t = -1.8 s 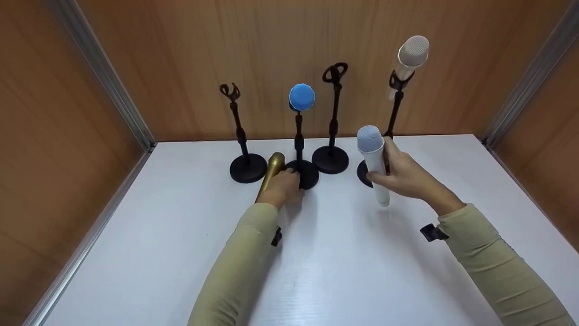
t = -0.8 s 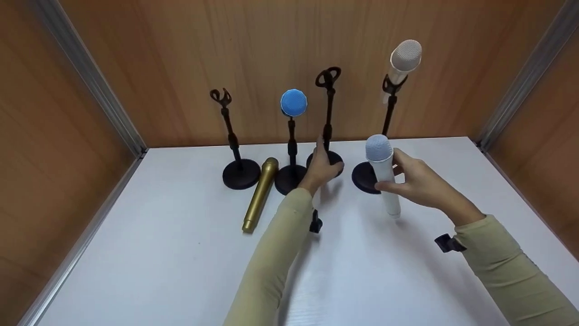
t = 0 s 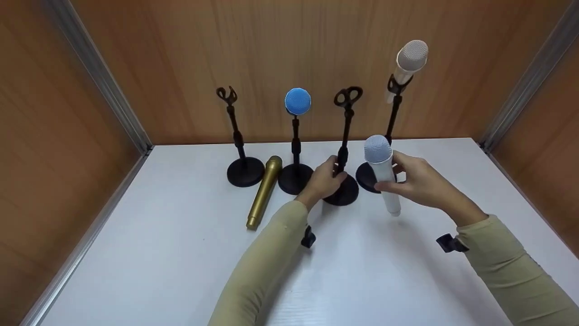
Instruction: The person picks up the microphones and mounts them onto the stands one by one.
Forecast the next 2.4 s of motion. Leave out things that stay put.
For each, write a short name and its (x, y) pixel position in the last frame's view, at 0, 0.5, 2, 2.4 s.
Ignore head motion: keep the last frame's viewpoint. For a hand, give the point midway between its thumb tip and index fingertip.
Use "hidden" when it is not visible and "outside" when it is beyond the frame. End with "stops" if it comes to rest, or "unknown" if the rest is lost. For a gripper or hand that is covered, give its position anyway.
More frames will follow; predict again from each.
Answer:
white microphone with pale blue head: (383, 172) (372, 172) (383, 127) (378, 129)
black microphone stand: (343, 155) (331, 171) (314, 181) (314, 182)
left hand: (340, 168) (331, 185) (318, 183) (319, 180)
right hand: (372, 173) (362, 177) (359, 129) (351, 127)

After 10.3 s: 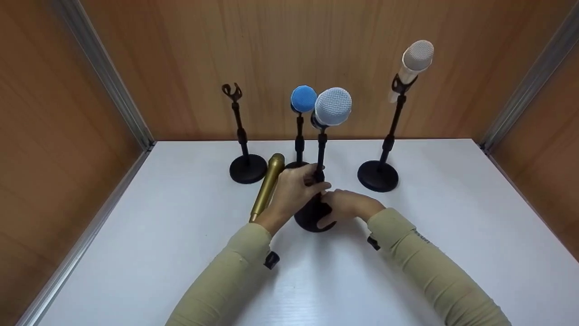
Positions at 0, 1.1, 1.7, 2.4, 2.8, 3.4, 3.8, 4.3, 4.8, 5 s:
white microphone with pale blue head: (330, 109) (329, 121) (323, 123) (331, 126) stops

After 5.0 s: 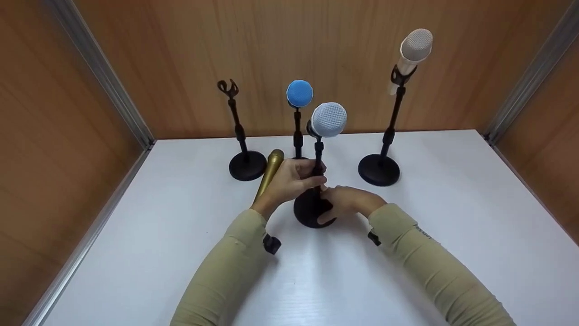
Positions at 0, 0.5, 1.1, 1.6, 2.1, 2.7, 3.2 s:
white microphone with pale blue head: (327, 121) (327, 121) (326, 120) (326, 120) (327, 120) (336, 117) (352, 100)
black microphone stand: (318, 175) (317, 174) (318, 176) (318, 175) (318, 175) (325, 172) (341, 156)
left hand: (321, 178) (323, 176) (315, 180) (303, 214) (302, 216) (308, 212) (322, 192)
right hand: (315, 212) (315, 210) (311, 208) (312, 210) (312, 211) (320, 204) (335, 186)

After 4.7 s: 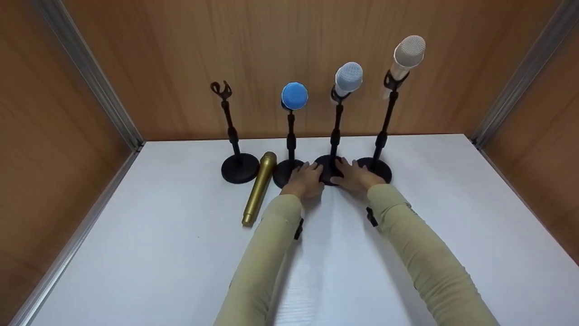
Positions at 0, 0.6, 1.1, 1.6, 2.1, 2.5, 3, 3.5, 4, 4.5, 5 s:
gold microphone: (259, 188) (259, 188) (259, 188) (259, 188) (257, 188) (259, 188) (262, 187) (262, 184) (272, 183) (297, 180) (317, 179)
left hand: (318, 175) (305, 176) (251, 169) (235, 170) stops
right hand: (329, 169) (327, 173) (302, 180) (261, 197) (249, 187) (252, 185) (256, 186) (254, 181) (266, 180) (287, 182) (308, 185)

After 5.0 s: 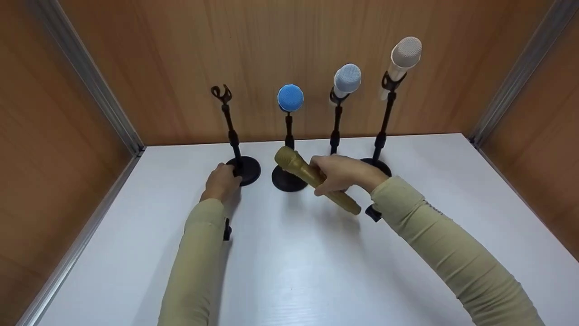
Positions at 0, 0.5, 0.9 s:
gold microphone: (318, 180) (332, 174) (336, 176)
left hand: (234, 173) (234, 169) (233, 155)
right hand: (309, 186) (331, 179) (337, 181)

